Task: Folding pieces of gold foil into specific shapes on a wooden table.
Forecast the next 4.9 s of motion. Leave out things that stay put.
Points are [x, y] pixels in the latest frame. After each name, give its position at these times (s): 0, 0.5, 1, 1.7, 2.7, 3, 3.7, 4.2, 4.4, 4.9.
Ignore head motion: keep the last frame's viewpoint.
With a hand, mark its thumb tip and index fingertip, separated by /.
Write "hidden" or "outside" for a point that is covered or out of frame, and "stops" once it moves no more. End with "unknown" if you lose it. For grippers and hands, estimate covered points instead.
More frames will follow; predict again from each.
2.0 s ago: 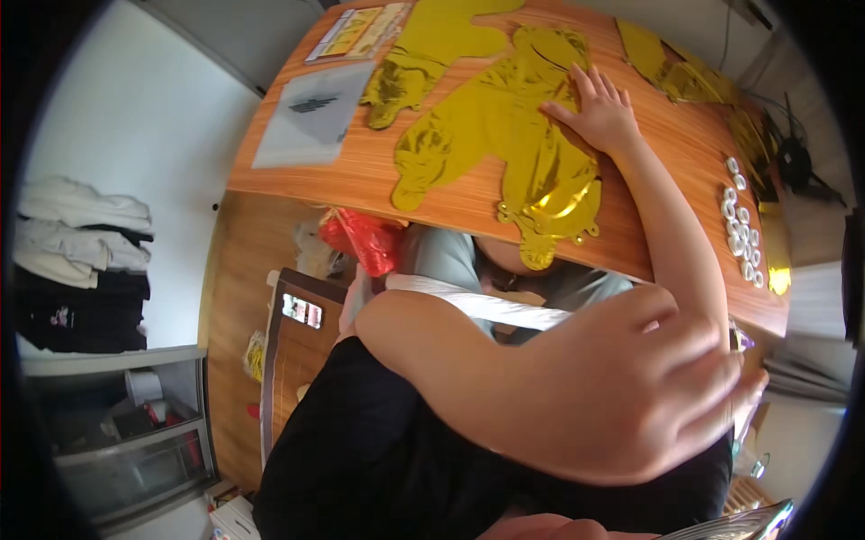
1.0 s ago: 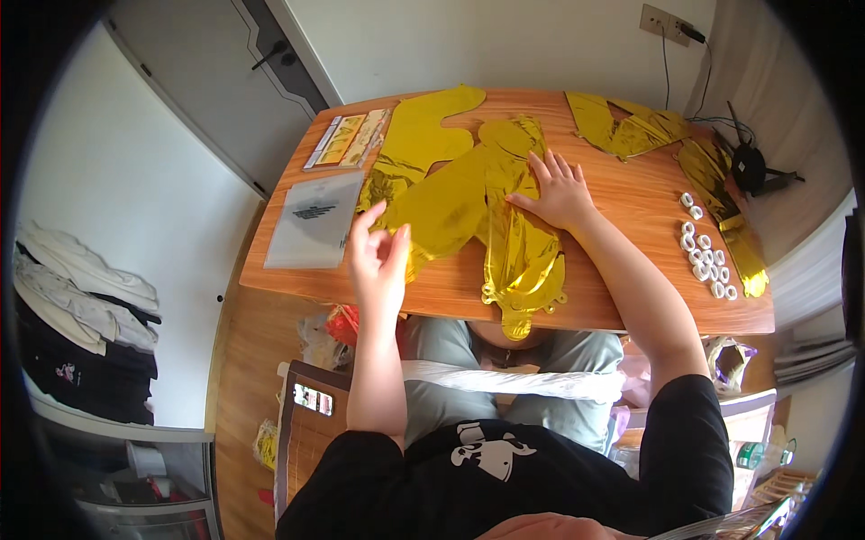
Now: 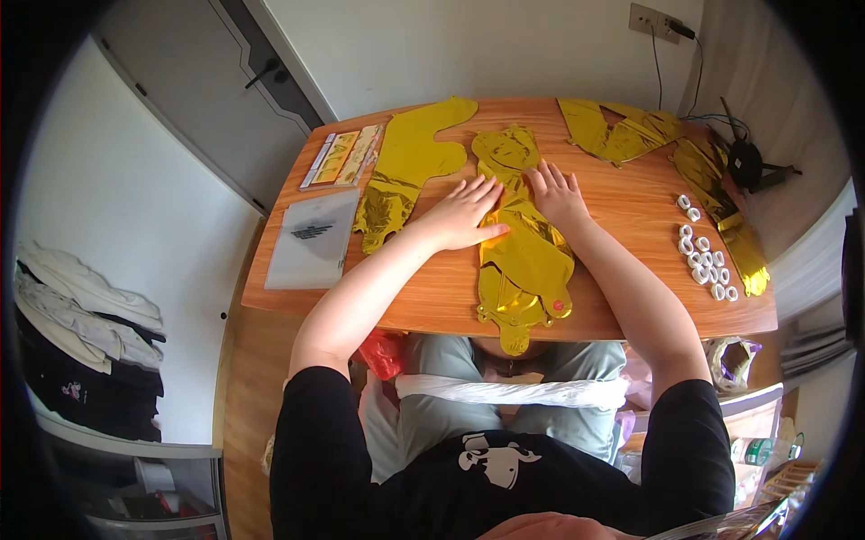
gold foil letter balloon: [519, 232] [530, 240] [530, 246] [535, 226] [517, 228] [515, 229] [512, 230] [515, 250] [525, 247] [527, 242]
left hand: [508, 230]/[500, 181] [509, 227]/[509, 187] [513, 231]/[513, 188] [507, 232]/[517, 191] [484, 202]/[484, 173] [484, 207]/[488, 172] [495, 205]/[490, 161] [515, 241]/[518, 201] [515, 240]/[520, 198] [522, 248]/[527, 204]
right hand: [533, 193]/[534, 168] [537, 192]/[539, 180] [541, 201]/[538, 179] [511, 268]/[493, 256] [497, 293]/[480, 272] [496, 295]/[480, 272] [494, 296]/[481, 271] [529, 223]/[526, 214] [549, 208]/[548, 207] [547, 213]/[546, 210]

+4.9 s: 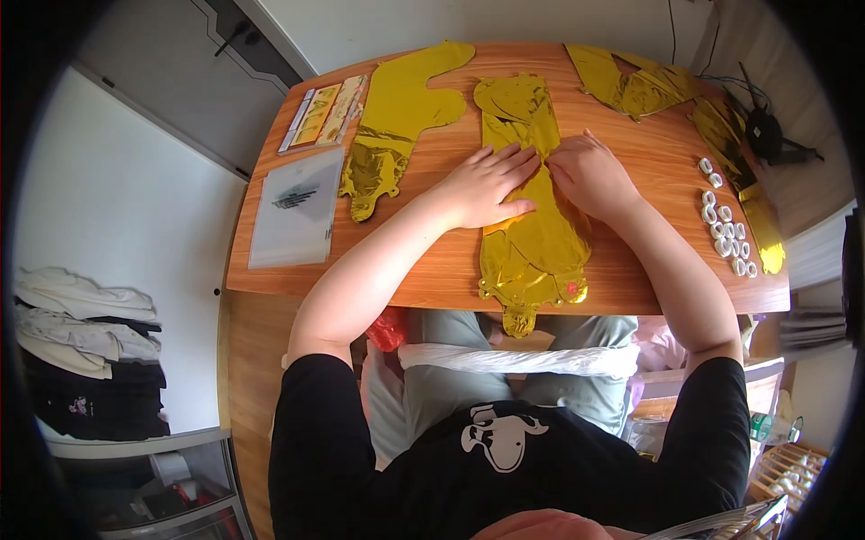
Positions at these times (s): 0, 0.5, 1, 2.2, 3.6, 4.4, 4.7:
left hand: [530, 207]/[533, 157] [518, 202]/[538, 159] [538, 224]/[536, 157] [538, 227]/[539, 154] [533, 205]/[538, 156] stops
right hand: [558, 167]/[556, 164] [523, 253]/[499, 237] [572, 232]/[578, 207] [594, 237]/[576, 232] [549, 233]/[545, 222] [546, 269]/[540, 184] [583, 220]/[565, 206]

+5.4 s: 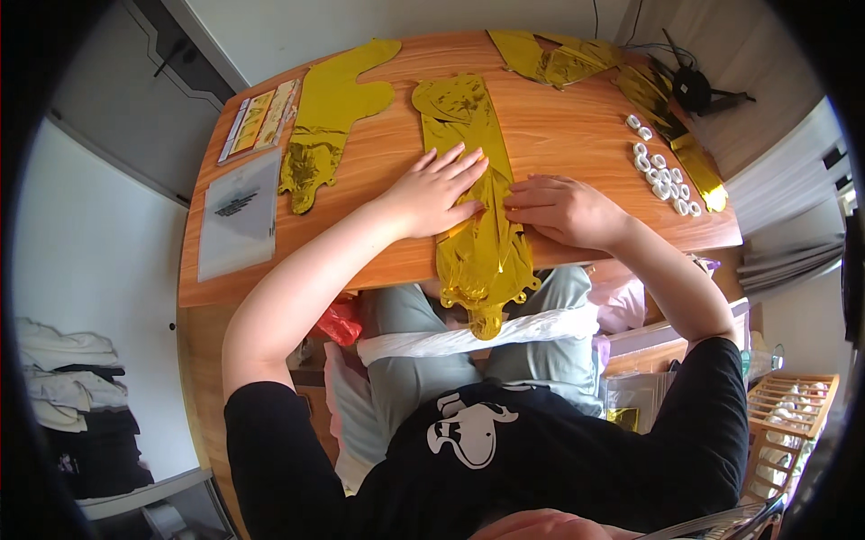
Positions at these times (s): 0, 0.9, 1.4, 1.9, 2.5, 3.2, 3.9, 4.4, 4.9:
gold foil letter balloon: [484, 202] [489, 224] [489, 226] [486, 220] [489, 224] [490, 212] [487, 175] stops
left hand: [477, 208]/[482, 159] [486, 220]/[493, 171] [458, 297]/[491, 200] [455, 272]/[499, 244] [452, 270]/[498, 245] [455, 279]/[499, 253] [461, 243]/[443, 183] [456, 240]/[431, 168] [474, 285]/[477, 250]
right hand: [534, 223]/[515, 212] [536, 270]/[508, 248] [542, 272]/[514, 258] [547, 277]/[524, 255] [543, 278]/[523, 260] [538, 271]/[518, 249] [514, 221]/[513, 214] [514, 221]/[519, 213] [513, 223]/[521, 208]

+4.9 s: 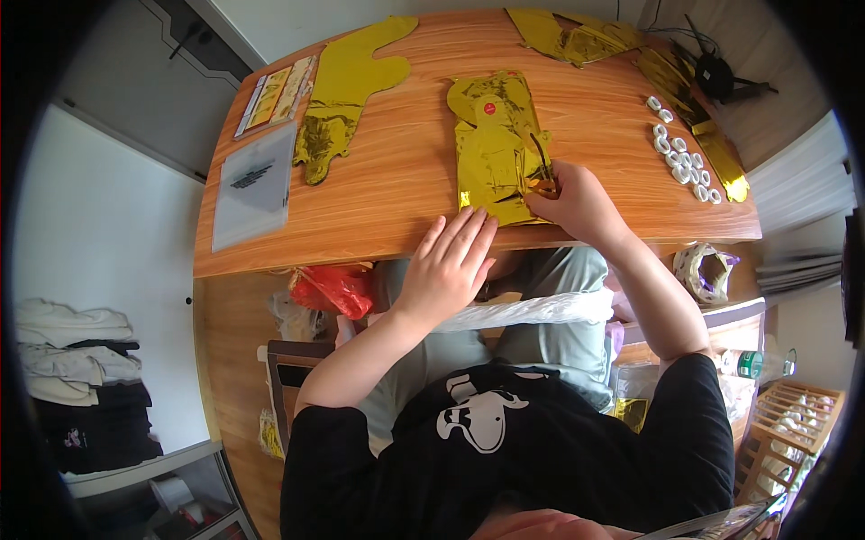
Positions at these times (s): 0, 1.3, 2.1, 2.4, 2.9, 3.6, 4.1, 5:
gold foil letter balloon: [497, 151] [500, 146] [495, 150] [496, 151] [497, 152] [493, 178] [495, 186] [493, 195]
left hand: [487, 259]/[491, 223] [491, 257]/[492, 220] [436, 263]/[455, 221] [443, 268]/[466, 223] [448, 269]/[460, 236] [451, 264]/[455, 258] [456, 272]/[459, 203] [445, 247]/[468, 189]
right hand: [529, 197]/[538, 184] [506, 212]/[482, 185] [496, 214]/[472, 178] [495, 216]/[471, 180] [510, 226]/[485, 191] [558, 262]/[549, 256] [553, 255]/[541, 212] [545, 242]/[527, 195]

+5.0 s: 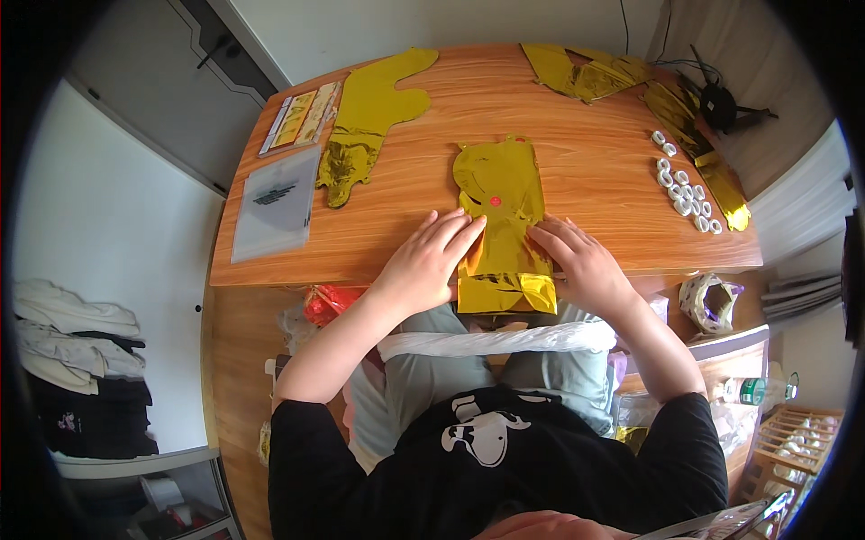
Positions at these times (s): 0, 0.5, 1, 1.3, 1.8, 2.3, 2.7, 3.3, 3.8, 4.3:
gold foil letter balloon: [503, 227] [503, 232] [503, 232] [503, 234] [499, 218] [502, 236] [502, 223] [499, 196] [514, 196] [517, 198]
left hand: [456, 275]/[480, 221] [459, 282]/[483, 232] [452, 273]/[484, 232] [459, 269]/[482, 230] [465, 255]/[479, 228] [452, 266]/[481, 233] [457, 264]/[481, 239] [460, 227]/[444, 183] [497, 215]/[498, 170] unknown
right hand: [551, 273]/[535, 228] [544, 276]/[533, 238] [544, 276]/[531, 240] [547, 264]/[532, 247] [549, 252]/[537, 235] [548, 264]/[533, 246] [546, 258]/[534, 239] [535, 220]/[554, 168] [531, 215]/[548, 166] [545, 221]/[563, 174]

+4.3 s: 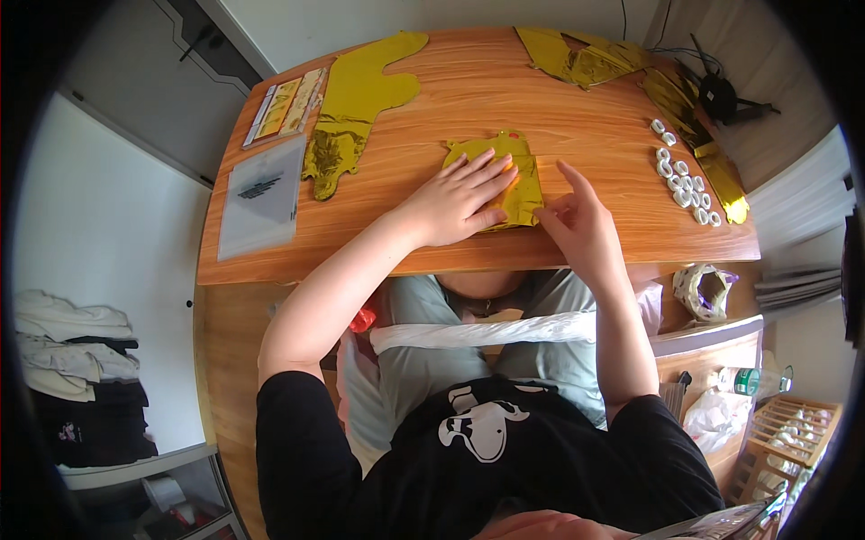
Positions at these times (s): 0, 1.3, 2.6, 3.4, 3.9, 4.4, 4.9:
gold foil letter balloon: [514, 186] [512, 188] [508, 190] [512, 189] [512, 191] [494, 233] [499, 237]
right hand: [543, 211]/[562, 162] [535, 230]/[524, 160] [530, 221]/[522, 162] [533, 183]/[524, 164] [545, 247]/[526, 163] [551, 276]/[536, 225] [554, 247]/[555, 200]

